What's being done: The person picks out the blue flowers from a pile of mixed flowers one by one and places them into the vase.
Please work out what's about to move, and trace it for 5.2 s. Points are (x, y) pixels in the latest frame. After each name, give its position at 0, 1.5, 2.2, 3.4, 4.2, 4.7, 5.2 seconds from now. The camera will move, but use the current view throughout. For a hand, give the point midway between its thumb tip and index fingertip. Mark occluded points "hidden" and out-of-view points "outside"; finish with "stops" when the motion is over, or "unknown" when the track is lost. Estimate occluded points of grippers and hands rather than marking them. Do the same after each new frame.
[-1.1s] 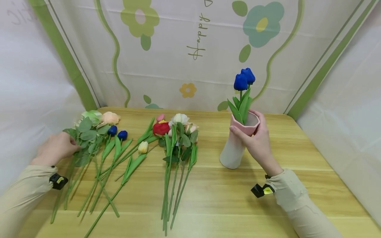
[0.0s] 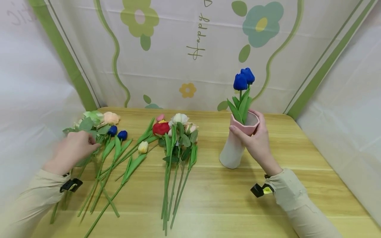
blue tulip with white stamens: (114, 161) (114, 161) (115, 156) (123, 141) (152, 133) (178, 127) (192, 133)
left hand: (94, 148) (107, 166) (109, 162) (118, 152) (153, 143) (177, 139) (192, 147)
right hand: (241, 119) (241, 119) (242, 119) (260, 111) (238, 123) (216, 133) (199, 146)

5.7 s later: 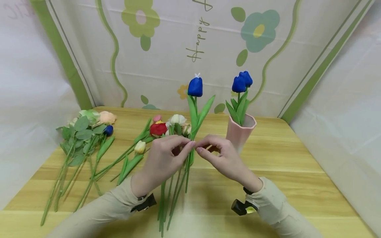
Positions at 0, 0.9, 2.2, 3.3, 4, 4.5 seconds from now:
blue tulip with white stamens: (193, 136) (194, 136) (196, 139) (201, 89) (205, 80) (212, 86)
left hand: (194, 147) (194, 147) (193, 149) (165, 151) stops
right hand: (196, 150) (190, 159) (195, 151) (214, 112) (220, 100) (224, 103)

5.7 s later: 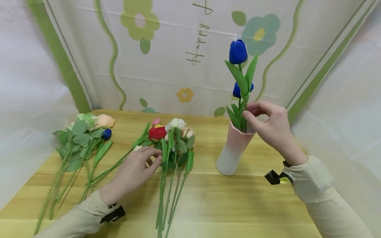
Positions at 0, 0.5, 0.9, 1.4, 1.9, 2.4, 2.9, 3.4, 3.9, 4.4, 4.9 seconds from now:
blue tulip with white stamens: (245, 95) (249, 100) (254, 103) (246, 123) stops
blue tulip: (96, 163) (96, 163) (96, 163) (96, 163) (96, 163) (96, 163) (96, 163) (96, 163) (97, 162) (98, 163) (109, 153)
left hand: (161, 158) (161, 158) (161, 159) (162, 159) (158, 158) (129, 147) (103, 153) (92, 165) (92, 171) (88, 172) (99, 162)
right hand: (246, 112) (249, 114) (251, 118) (242, 125) stops

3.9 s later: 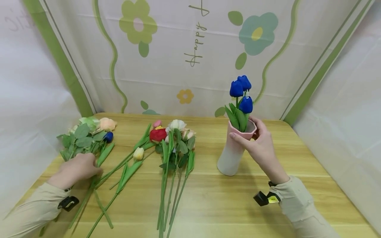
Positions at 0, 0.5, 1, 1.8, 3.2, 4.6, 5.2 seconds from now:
blue tulip: (98, 164) (99, 165) (110, 155) (141, 145) (175, 144) (182, 148) (183, 149)
left hand: (94, 173) (91, 174) (100, 164) (138, 156) (176, 155) (185, 159) (187, 162)
right hand: (240, 125) (240, 126) (240, 126) (241, 126) (229, 129) (185, 164) (185, 168)

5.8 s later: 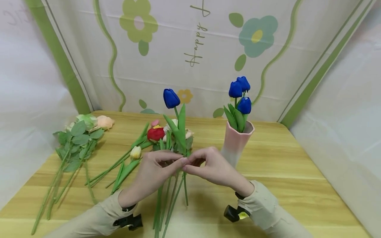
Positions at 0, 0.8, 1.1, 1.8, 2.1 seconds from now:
blue tulip: (183, 149) (182, 148) (182, 146) (176, 97) (184, 80)
left hand: (186, 163) (184, 160) (182, 170) (169, 167) (169, 167)
right hand: (182, 170) (182, 166) (186, 164) (196, 123) (203, 111)

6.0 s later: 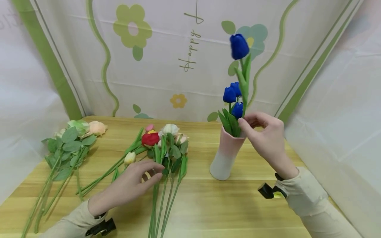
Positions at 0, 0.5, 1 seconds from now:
blue tulip: (245, 99) (244, 122) (244, 122)
right hand: (242, 121) (248, 121) (254, 124)

